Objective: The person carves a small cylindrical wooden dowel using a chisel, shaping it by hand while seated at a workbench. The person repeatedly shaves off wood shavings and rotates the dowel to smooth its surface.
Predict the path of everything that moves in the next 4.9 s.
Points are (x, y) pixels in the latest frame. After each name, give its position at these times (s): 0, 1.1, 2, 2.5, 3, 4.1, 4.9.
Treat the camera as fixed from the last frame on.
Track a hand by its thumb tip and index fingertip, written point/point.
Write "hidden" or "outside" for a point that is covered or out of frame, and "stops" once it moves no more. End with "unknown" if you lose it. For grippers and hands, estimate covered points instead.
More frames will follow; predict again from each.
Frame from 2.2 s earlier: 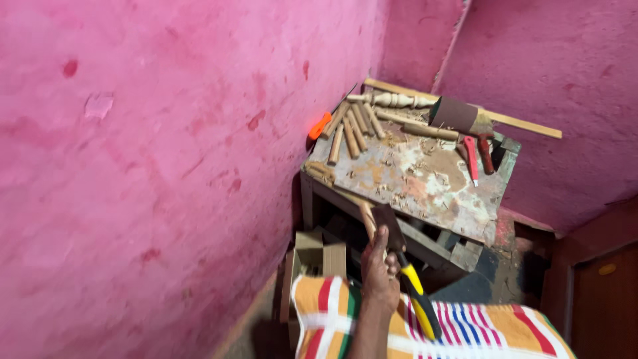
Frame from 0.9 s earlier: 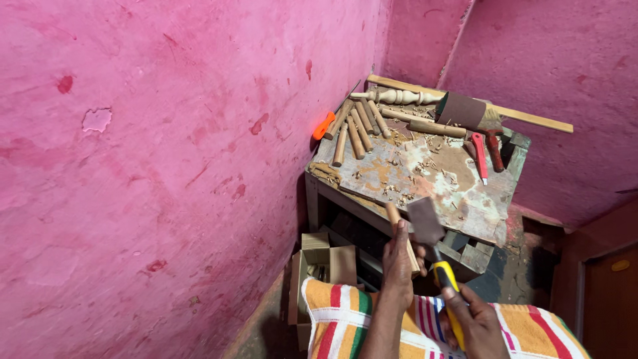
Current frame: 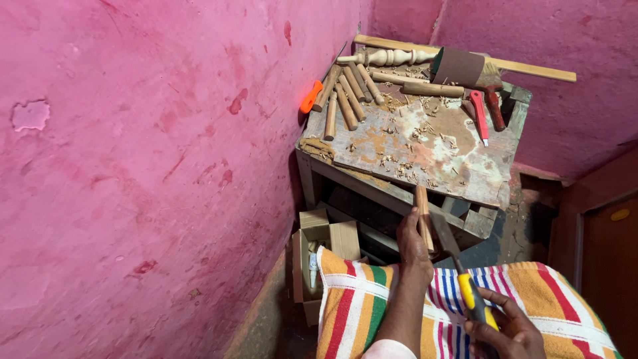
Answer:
small wooden dowel: (425, 218) (424, 212) (421, 191) (424, 206) (419, 215) (422, 212) (426, 205)
wide chisel with yellow and black handle: (462, 273) (458, 290) (451, 258) (452, 263) (449, 284) (454, 279) (455, 257)
left hand: (413, 209)/(428, 212) (410, 204)/(416, 211) (412, 205)/(417, 210) (410, 205)/(415, 210) (408, 214)/(413, 222) (411, 206)/(416, 214) (412, 211)/(417, 220)
right hand: (471, 322)/(478, 292) (474, 321)/(475, 305) (463, 294)/(467, 277) (465, 292)/(468, 274) (469, 309)/(470, 292) (460, 289)/(466, 272) (461, 306)/(463, 284)

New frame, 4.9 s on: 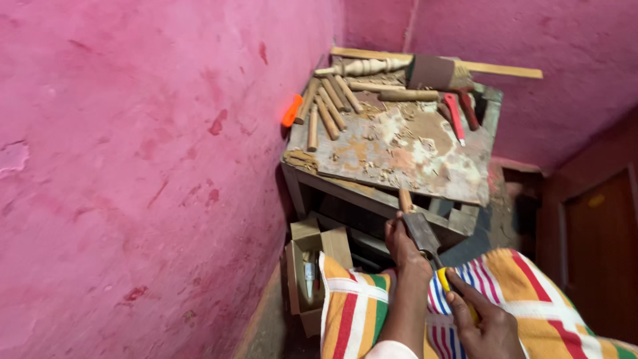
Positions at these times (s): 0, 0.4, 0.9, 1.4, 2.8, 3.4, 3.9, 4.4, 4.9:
small wooden dowel: (410, 219) (400, 237) (413, 232) (412, 232) (407, 228) (411, 234) (412, 244) (406, 237) (406, 224)
wide chisel with yellow and black handle: (441, 268) (436, 300) (435, 261) (435, 272) (429, 256) (430, 257) (428, 259) (424, 243) (436, 287)
right hand: (452, 316)/(451, 294) (447, 291)/(448, 271) (445, 297)/(448, 277) (446, 289)/(446, 268) (441, 298)/(442, 277) (439, 298)/(441, 276) (436, 277)/(435, 256) (438, 268)/(440, 248) (448, 317)/(451, 290)

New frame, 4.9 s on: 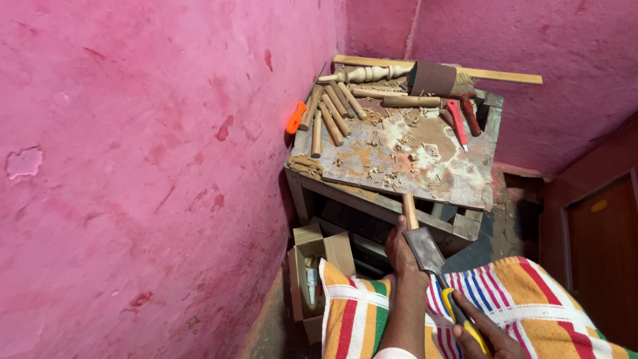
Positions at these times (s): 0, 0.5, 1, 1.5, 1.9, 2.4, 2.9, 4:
small wooden dowel: (412, 222) (413, 226) (413, 219) (416, 232) (417, 223) (408, 227) (420, 233) (407, 223)
wide chisel with yellow and black handle: (444, 285) (449, 295) (446, 272) (456, 302) (454, 285) (447, 288) (449, 273) (439, 266)
left hand: (398, 218)/(406, 224) (401, 218)/(411, 221) (401, 221)/(410, 226) (405, 218)/(414, 222) (402, 220)/(411, 224) (404, 219)/(417, 218) (402, 225)/(409, 226) (400, 222)/(408, 228)
right hand: (456, 316)/(459, 289) (469, 312)/(471, 293) (466, 318)/(467, 302) (470, 313)/(469, 293) (466, 313)/(467, 293) (462, 305)/(460, 281) (462, 307)/(463, 287) (458, 308)/(459, 289)

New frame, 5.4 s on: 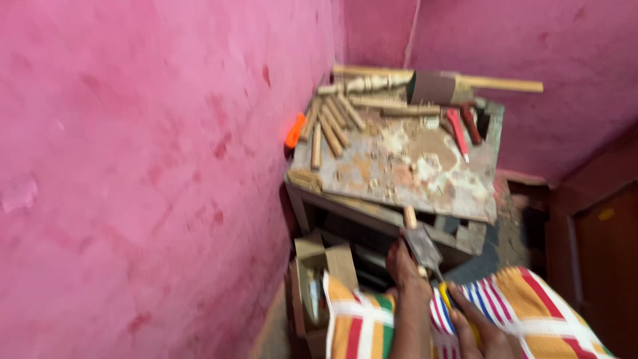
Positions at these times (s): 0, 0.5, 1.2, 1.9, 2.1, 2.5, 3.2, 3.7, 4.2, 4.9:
wide chisel with yellow and black handle: (441, 281) (437, 261) (428, 262) (433, 253) (435, 255) (450, 311) (452, 302) (453, 316) (457, 325) (453, 299)
left hand: (400, 231)/(408, 230) (403, 235)/(413, 233) (398, 228)/(406, 230) (406, 239)/(421, 242) (403, 238)/(419, 243) (401, 238)/(411, 235) (404, 236)/(413, 236) stops
right hand: (452, 304)/(450, 279) (450, 303)/(452, 279) (443, 285)/(443, 262) (440, 276)/(441, 252) (445, 282)/(445, 261) (464, 344)/(467, 325) (464, 328)/(463, 305) (471, 333)/(468, 309) (467, 331)/(467, 306) (464, 334)/(464, 310)

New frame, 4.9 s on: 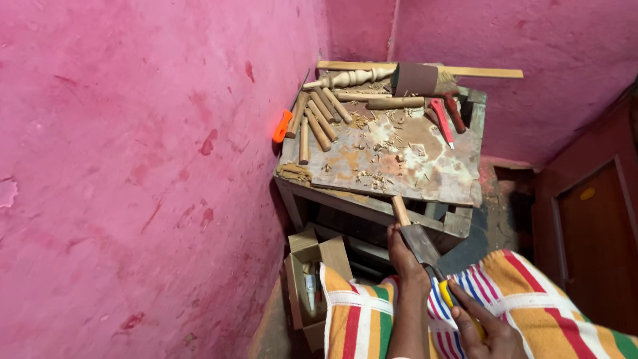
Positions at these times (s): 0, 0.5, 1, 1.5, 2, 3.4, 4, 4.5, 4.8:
wide chisel with yellow and black handle: (442, 280) (439, 280) (430, 250) (445, 285) (437, 276) (428, 249) (423, 247) (423, 265) (425, 257)
left hand: (392, 227)/(401, 227) (396, 221)/(404, 216) (393, 227)/(400, 219) (393, 227)/(400, 223) (391, 220)/(400, 220) (396, 227)/(404, 222) (393, 228)/(399, 219) (391, 220)/(396, 213) (393, 218)/(396, 210)
right hand: (454, 313)/(453, 290) (456, 295)/(455, 274) (448, 280)/(448, 259) (453, 303)/(453, 280) (450, 302)/(449, 281) (444, 281)/(444, 258) (440, 285)/(440, 262) (432, 274)/(431, 248) (434, 268)/(433, 243)

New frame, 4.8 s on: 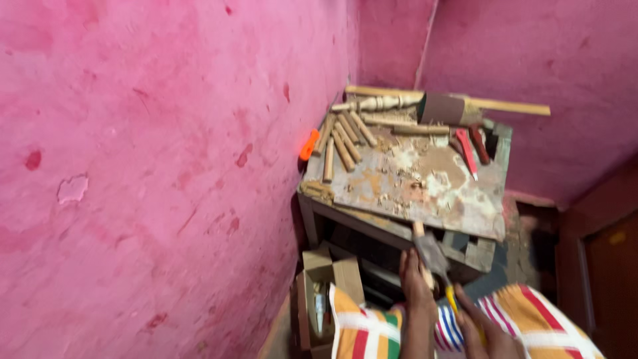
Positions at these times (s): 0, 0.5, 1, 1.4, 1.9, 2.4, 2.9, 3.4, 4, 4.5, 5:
wide chisel with yellow and black handle: (448, 285) (439, 262) (460, 315) (458, 311) (458, 318) (459, 299) (453, 294) (457, 304) (457, 311) (457, 293) (451, 316)
left hand: (415, 243)/(418, 236) (411, 252)/(416, 249) (413, 249)/(427, 250) (411, 247)/(428, 249) (413, 249)/(429, 250) (416, 251)/(432, 248) (418, 252)/(434, 249) (412, 252)/(428, 250) (414, 247)/(434, 243) (414, 249)/(432, 247) (409, 252)/(429, 254)
right hand: (457, 298)/(457, 273) (451, 297)/(450, 272) (470, 343)/(474, 321) (473, 344)/(472, 327) (473, 338)/(472, 319) (476, 328)/(472, 304) (472, 319)/(469, 296) (470, 323)/(468, 303) (472, 316)/(470, 295) (470, 327)/(469, 306) (468, 322)/(465, 295)

